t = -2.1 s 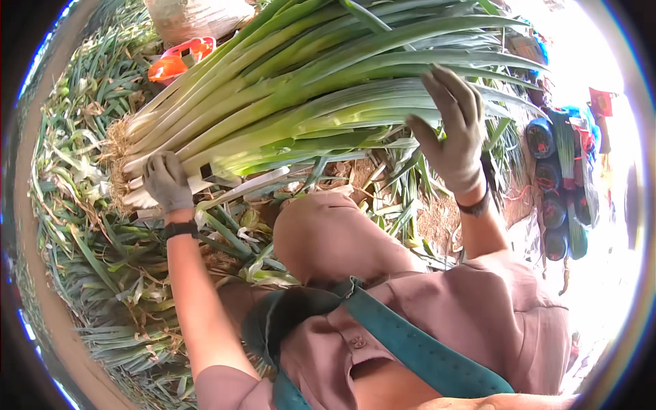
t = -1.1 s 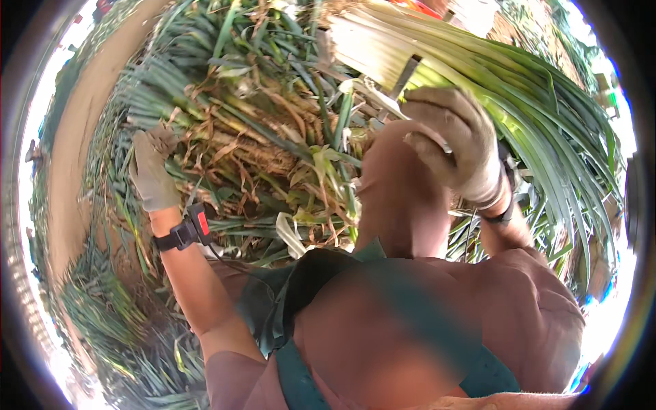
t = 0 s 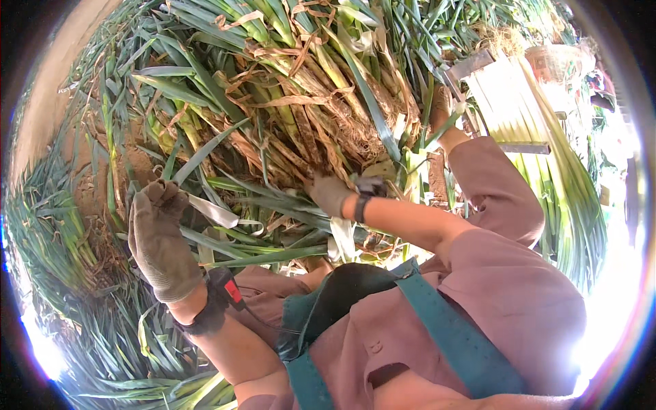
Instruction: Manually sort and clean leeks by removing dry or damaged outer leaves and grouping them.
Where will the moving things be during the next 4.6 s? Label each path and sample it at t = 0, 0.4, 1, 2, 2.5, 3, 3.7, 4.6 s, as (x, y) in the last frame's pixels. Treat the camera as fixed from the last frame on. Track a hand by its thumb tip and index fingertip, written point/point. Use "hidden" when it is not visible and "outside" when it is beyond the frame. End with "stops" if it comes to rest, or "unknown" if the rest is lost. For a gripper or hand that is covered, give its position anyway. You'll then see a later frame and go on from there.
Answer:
leek with green leaves: hidden hidden (264, 109) (280, 205) (283, 219) (287, 228) (294, 224) (251, 180)
left hand: (139, 201)/(154, 187) (148, 198)/(167, 184) (157, 182)/(173, 174) (254, 176)/(255, 153) (264, 192)/(259, 175) (264, 213)/(272, 189) (274, 252)/(286, 203) (224, 180)/(228, 173)
right hand: (322, 203)/(313, 193) (332, 210)/(323, 203) (281, 140)/(286, 136) (372, 249)/(375, 219) (315, 236)/(318, 208) (406, 235)/(409, 207) (378, 253)/(375, 244) (315, 225)/(326, 206)

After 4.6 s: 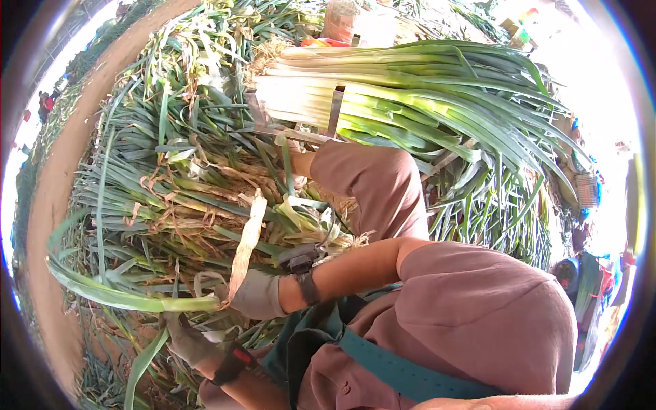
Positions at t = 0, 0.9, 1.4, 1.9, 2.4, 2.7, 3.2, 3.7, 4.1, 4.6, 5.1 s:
leek with green leaves: (174, 304) (168, 285) (197, 315) (210, 310) (187, 301) (178, 313) (149, 337) (130, 294) (135, 302) (134, 298) (135, 294)
left hand: (162, 311)/(168, 307) (150, 319)/(161, 301) (147, 310)/(150, 292) (156, 321)/(158, 288) (155, 289)/(166, 274) (138, 296)/(148, 287) (98, 326)/(103, 324) (108, 293)/(112, 287) (108, 303)/(112, 300) (112, 298)/(109, 295) (112, 293)/(110, 287)
right hand: (227, 306)/(228, 292) (254, 319)/(254, 299) (206, 312)/(207, 301) (284, 304)/(280, 298) (253, 298)/(237, 301) (271, 308)/(261, 309) (335, 282)/(328, 275) (194, 284)/(183, 287) (274, 285)/(264, 274) (169, 279)/(168, 272) (170, 285)/(169, 273)

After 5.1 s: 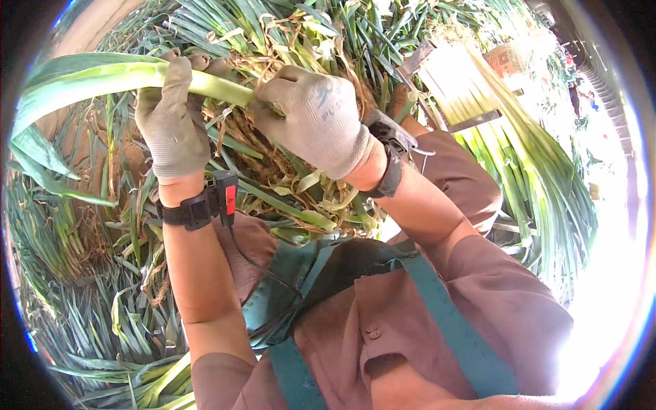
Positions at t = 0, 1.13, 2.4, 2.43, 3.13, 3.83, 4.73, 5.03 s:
leek with green leaves: (207, 84) (201, 89) (230, 66) (228, 65) (221, 85) (216, 103) (205, 107) (178, 85)
left hand: (181, 59)/(181, 53) (177, 54)/(176, 58) (273, 141)/(280, 142) (288, 159)/(293, 161) (185, 52)/(197, 50) (182, 71)/(201, 50) (156, 74)/(189, 52) (210, 63)/(209, 39)
right hand: (260, 110)/(270, 99) (295, 117)/(275, 166) (334, 141)/(295, 152) (336, 143)/(296, 149) (300, 86)/(313, 56) (274, 113)/(269, 99) (370, 100)/(372, 89) (248, 108)/(254, 83)

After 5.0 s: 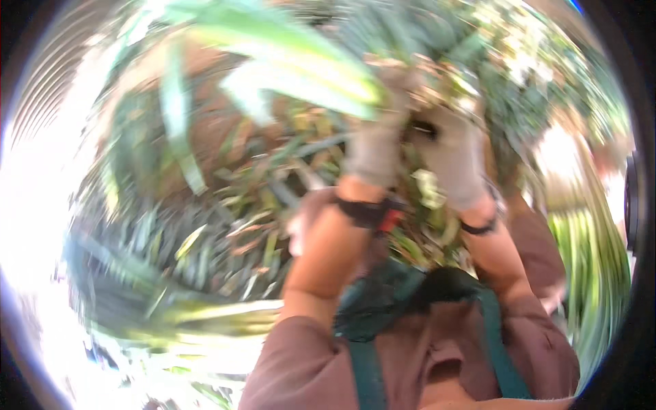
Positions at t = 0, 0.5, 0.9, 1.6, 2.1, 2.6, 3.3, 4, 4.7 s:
leek with green leaves: (364, 97) (358, 113) (359, 117) (338, 121) (344, 127) (343, 133) (338, 132) (320, 155) (306, 126)
left hand: (394, 93)/(392, 74) (367, 95)/(369, 68) (378, 100)/(359, 75) (319, 95)/(324, 67) (318, 99)/(344, 68) (305, 101)/(334, 72) (296, 91)/(327, 72) (257, 101)/(266, 102) (252, 92)/(258, 99)
right hand: (409, 136)/(417, 120) (430, 121)/(430, 118) (449, 108)/(446, 94) (407, 123)/(404, 131) (397, 167)/(392, 160) (408, 192)/(404, 189) (400, 194)/(396, 194) (475, 259)/(456, 266) (456, 238)/(469, 201)

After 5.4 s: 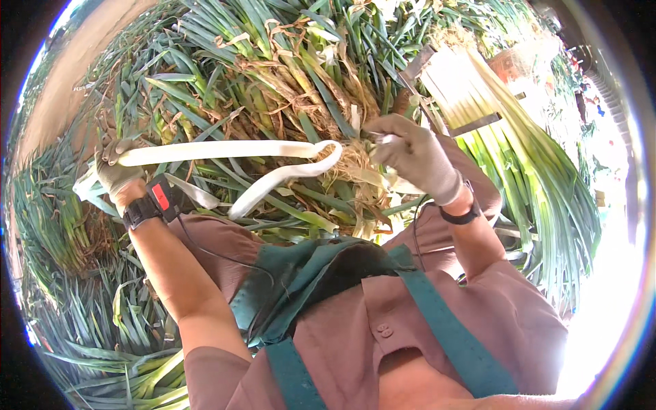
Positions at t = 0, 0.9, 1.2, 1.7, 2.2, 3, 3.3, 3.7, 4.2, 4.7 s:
leek with green leaves: (164, 154) (148, 199) (147, 214) (139, 166) (215, 150) (249, 163) (251, 175) (258, 172) (251, 161) (242, 162)
thick leek with green leaves: hidden (283, 92) (283, 92) (249, 81) (266, 124) (275, 140) (274, 151) (286, 148) (275, 139) (265, 140)
left hand: (101, 139)/(105, 148) (65, 181)/(76, 185) (82, 210)/(91, 200) (128, 147)/(144, 142) (204, 106)/(209, 106) (258, 129)/(264, 119) (257, 138)/(264, 116) (269, 133)/(271, 115) (266, 111)/(263, 104) (254, 114)/(249, 110)
right hand: (367, 151)/(370, 132) (311, 184)/(307, 170) (326, 132)/(330, 129) (252, 105)/(262, 109) (327, 218)/(325, 191) (308, 161)/(277, 177) (288, 178)/(276, 192) (303, 208)/(286, 203) (282, 142)/(283, 126) (367, 197)/(377, 190)

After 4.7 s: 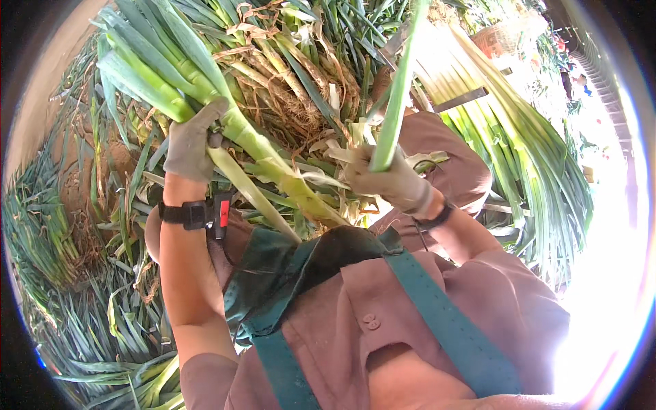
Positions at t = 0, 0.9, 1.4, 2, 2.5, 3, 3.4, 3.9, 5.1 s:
leek with green leaves: (215, 154) (223, 172) (224, 173) (222, 183) (224, 163) (262, 163) (236, 121) (142, 134) (174, 128)
thick leek with green leaves: (238, 128) (233, 147) (242, 148) (235, 158) (256, 133) (283, 130) (255, 94) (141, 113) (130, 139)
left hand: (224, 101)/(219, 98) (212, 129)/(221, 100) (216, 131)/(230, 107) (213, 157)/(221, 109) (231, 107)/(229, 99) (290, 112)/(285, 107) (250, 60)/(247, 62) (98, 91)/(100, 99) (87, 105)/(99, 100)
right hand: (350, 179)/(359, 171) (284, 177)/(287, 181) (266, 160)/(258, 155) (258, 187)/(249, 190) (312, 160)/(309, 150) (320, 208)/(305, 198) (296, 199)/(291, 191) (459, 231)/(442, 247) (338, 198)/(329, 213)

